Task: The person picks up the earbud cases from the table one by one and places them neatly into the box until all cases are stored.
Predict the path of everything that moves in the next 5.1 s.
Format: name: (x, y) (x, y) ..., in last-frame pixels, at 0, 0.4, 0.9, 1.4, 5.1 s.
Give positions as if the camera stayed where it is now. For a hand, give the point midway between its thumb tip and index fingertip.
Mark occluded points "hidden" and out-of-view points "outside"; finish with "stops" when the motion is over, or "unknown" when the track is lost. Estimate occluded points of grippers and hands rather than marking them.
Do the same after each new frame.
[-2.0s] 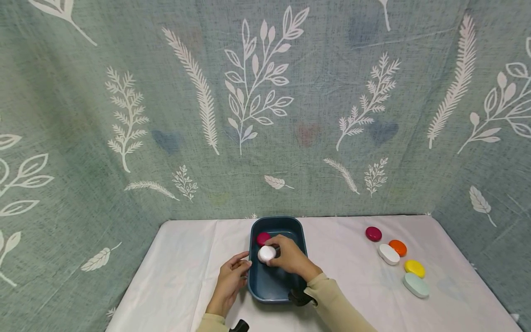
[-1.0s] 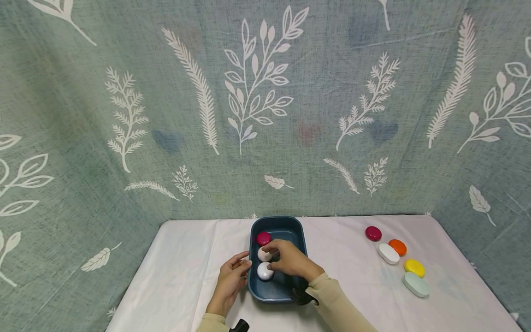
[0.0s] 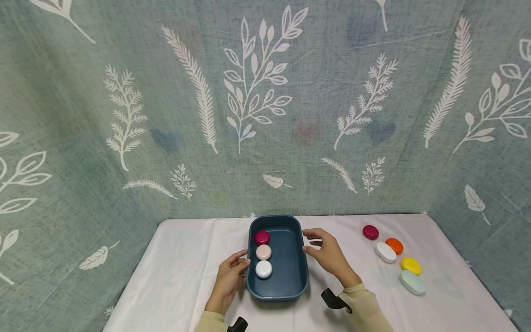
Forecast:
right hand: (294, 241) (311, 241) (336, 239) (351, 235) unknown

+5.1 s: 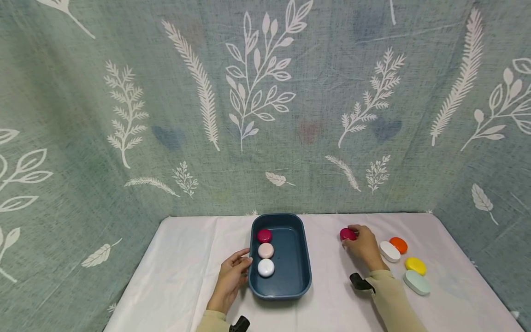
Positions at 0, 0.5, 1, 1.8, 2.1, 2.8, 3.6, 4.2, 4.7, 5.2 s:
round magenta earbud case: hidden (341, 233) (332, 231) (318, 232) (312, 232) (300, 238) (286, 249) (275, 266) (270, 274) (267, 285)

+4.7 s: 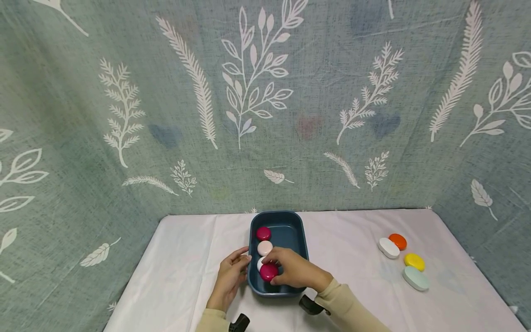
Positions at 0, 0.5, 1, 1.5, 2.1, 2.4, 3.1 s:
round magenta earbud case: (269, 272) (266, 283) stops
right hand: (258, 275) (257, 276) (269, 262) (293, 249) (317, 250) (331, 252) (357, 253)

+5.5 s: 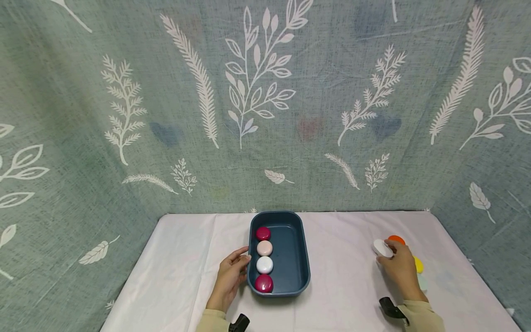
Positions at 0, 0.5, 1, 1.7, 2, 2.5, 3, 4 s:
oval white earbud case: hidden hidden hidden (339, 242) (331, 239) (320, 232) (303, 226) (285, 222)

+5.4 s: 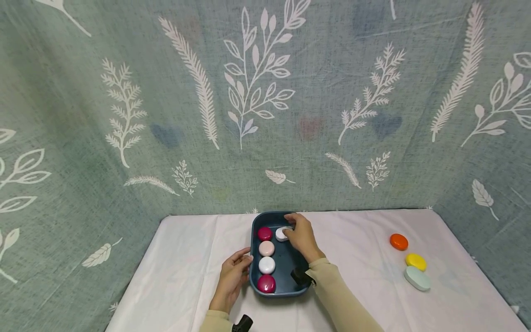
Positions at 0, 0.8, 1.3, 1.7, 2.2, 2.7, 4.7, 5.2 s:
oval pale mint earbud case: (417, 279) (417, 279) (417, 279) (417, 279) (417, 279) hidden hidden (386, 265)
right hand: (276, 224) (298, 225) (322, 233) (341, 240) (367, 253) (388, 262) unknown

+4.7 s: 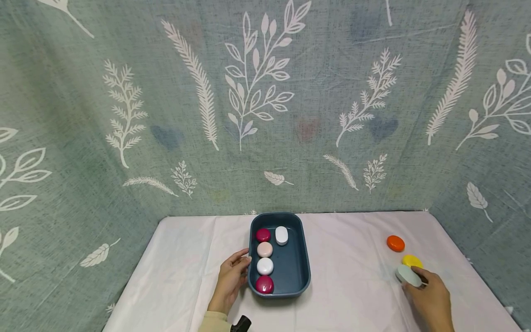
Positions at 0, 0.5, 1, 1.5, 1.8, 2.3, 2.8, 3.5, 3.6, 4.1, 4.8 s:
oval pale mint earbud case: hidden (383, 266) (352, 258) (335, 250) (326, 245) (314, 241) (305, 240) (290, 239) (289, 239) (283, 239) (282, 240)

